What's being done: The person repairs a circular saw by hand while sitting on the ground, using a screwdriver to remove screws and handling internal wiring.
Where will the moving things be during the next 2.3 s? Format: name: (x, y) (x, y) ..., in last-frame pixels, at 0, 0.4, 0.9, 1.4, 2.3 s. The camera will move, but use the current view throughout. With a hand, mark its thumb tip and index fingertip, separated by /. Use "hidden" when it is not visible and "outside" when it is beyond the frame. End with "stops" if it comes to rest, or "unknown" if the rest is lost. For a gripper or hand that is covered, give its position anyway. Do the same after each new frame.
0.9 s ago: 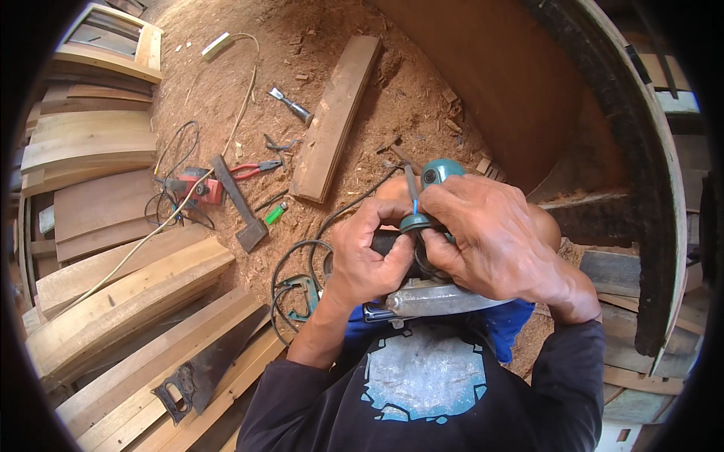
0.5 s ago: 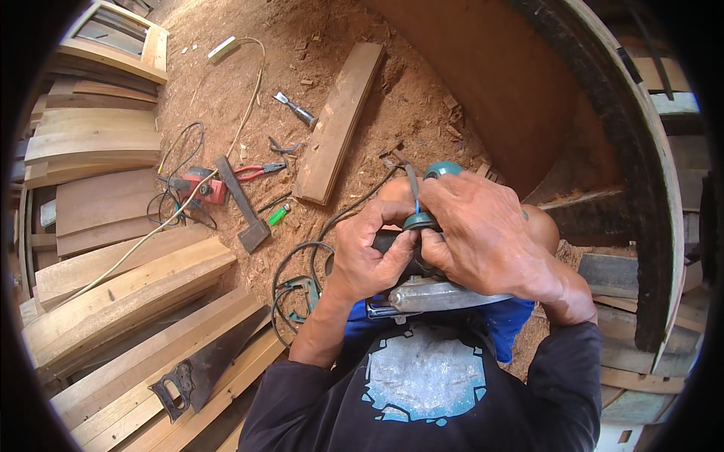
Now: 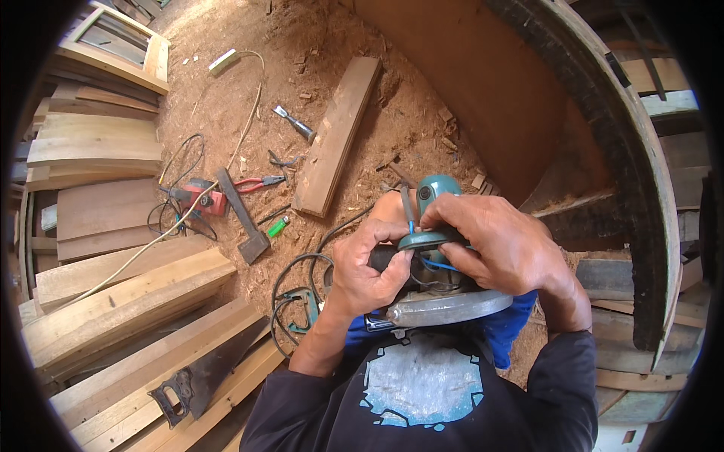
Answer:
teal circular saw with silver blade guard: (439, 262) (436, 277) (436, 267) (434, 278) (448, 253)
left hand: (404, 253)/(401, 232) (404, 274)/(396, 259) (401, 265)/(397, 238) (407, 286)/(389, 272) (407, 237)/(415, 202)
right hand: (447, 252)/(432, 226) (446, 278)/(433, 260) (442, 262)/(429, 239) (442, 288)/(428, 265) (443, 232)/(435, 205)

